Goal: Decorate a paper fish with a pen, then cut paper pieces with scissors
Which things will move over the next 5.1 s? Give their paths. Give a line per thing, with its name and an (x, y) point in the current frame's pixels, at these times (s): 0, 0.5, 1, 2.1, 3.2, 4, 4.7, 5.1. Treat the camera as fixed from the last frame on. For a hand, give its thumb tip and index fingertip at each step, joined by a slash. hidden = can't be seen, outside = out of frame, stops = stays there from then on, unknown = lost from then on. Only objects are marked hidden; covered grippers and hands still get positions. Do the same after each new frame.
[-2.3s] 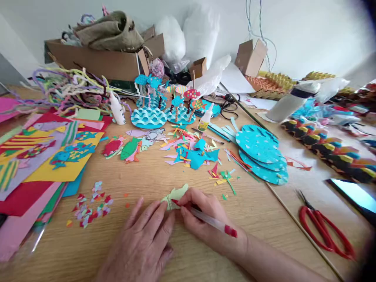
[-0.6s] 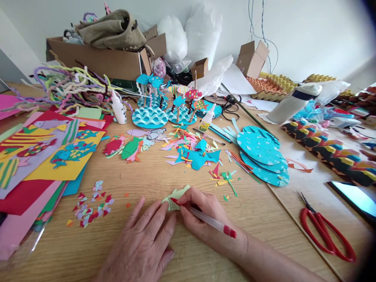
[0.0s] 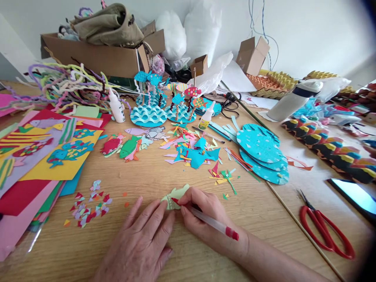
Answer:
red pen with translucent barrel: (206, 219) (205, 215) (205, 216) (207, 213) (204, 212) (206, 212) (212, 206) (211, 205)
right hand: (185, 208)/(182, 209) (185, 204)/(182, 206) (185, 204)/(181, 206) (185, 202)/(181, 203) (185, 203)/(180, 203) (188, 201)/(183, 201) (190, 199)/(187, 198) (190, 194)/(187, 194)

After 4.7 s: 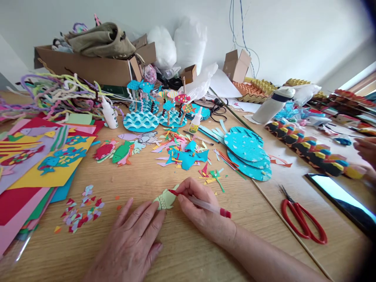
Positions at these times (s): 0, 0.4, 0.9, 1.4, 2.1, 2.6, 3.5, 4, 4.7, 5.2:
red pen with translucent barrel: (200, 203) (199, 202) (199, 202) (203, 199) (203, 195) (208, 200) (200, 205) (200, 208) stops
left hand: (155, 235)/(166, 214) (154, 232)/(168, 209) (151, 234)/(159, 224) (142, 238)/(155, 225) (150, 273)/outside (141, 224)/(161, 215) (156, 234)/(167, 216) (158, 236)/(168, 214) (162, 236)/(168, 212) (159, 234)/(167, 213)
right hand: (180, 198)/(177, 197) (180, 193)/(177, 193) (182, 192)/(180, 193) (186, 189)/(184, 190) (185, 189)/(183, 190) (184, 191)/(178, 192) (183, 208)/(181, 211) stops

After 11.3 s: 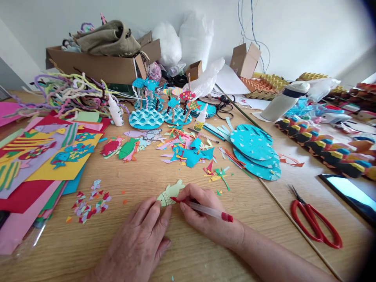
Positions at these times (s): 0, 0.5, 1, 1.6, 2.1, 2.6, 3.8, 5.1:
right hand: (184, 204)/(180, 205) (182, 203)/(179, 204) (185, 204)/(181, 205) (182, 202)/(180, 203) (182, 201)/(178, 204) (181, 202)/(177, 205) (186, 204)/(181, 206) (178, 200)/(175, 200)

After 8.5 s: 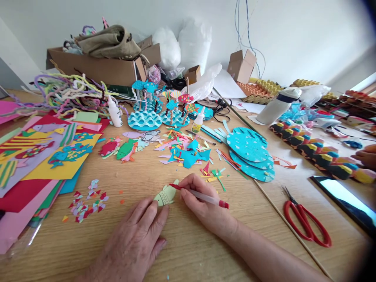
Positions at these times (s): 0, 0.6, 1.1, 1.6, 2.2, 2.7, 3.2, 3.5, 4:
red pen with translucent barrel: (199, 195) (200, 195) (194, 183) (193, 190) (193, 191) (193, 192) (193, 192) (193, 191) (196, 188)
left hand: (158, 229)/(169, 209) (146, 208)/(164, 206) (148, 203)/(162, 210) (151, 202)/(164, 208) (149, 202)/(164, 207) stops

